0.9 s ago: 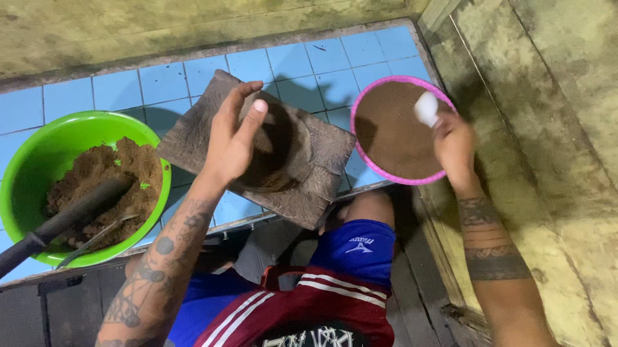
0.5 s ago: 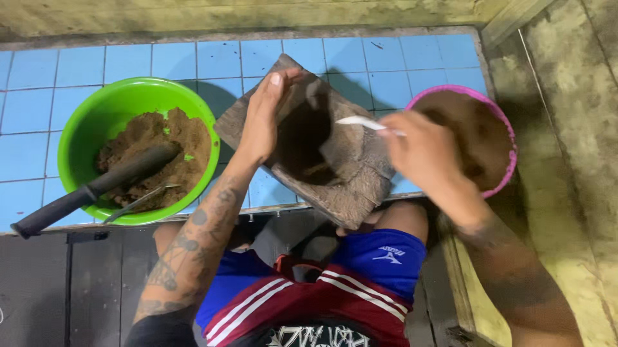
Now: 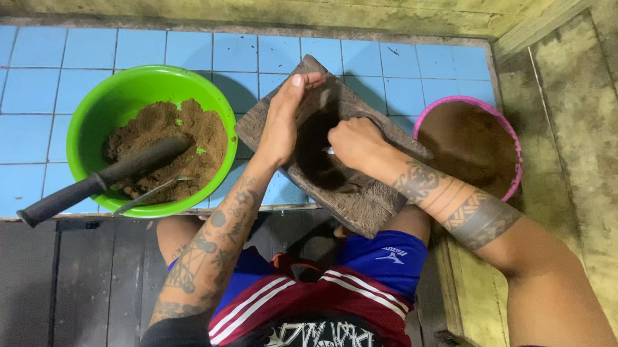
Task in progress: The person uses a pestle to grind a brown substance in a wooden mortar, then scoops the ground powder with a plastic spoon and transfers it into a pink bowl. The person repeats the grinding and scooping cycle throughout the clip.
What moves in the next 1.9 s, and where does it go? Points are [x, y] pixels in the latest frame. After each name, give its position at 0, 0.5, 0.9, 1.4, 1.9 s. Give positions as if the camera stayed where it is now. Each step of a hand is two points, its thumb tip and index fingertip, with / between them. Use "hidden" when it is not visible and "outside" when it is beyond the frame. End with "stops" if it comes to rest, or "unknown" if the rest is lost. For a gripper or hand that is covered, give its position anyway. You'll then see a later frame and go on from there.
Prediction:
white plastic spoon: [331, 150] [337, 168] [339, 164] [338, 152] [422, 147]
left hand: [299, 77]/[321, 75] [309, 81]/[330, 79] [314, 73]/[336, 77] [306, 74]/[336, 81] [402, 63]/[410, 82]
right hand: [335, 140]/[343, 147] [339, 165]/[347, 161] [354, 159]/[354, 167] [357, 144]/[349, 149] [448, 146]/[439, 148]

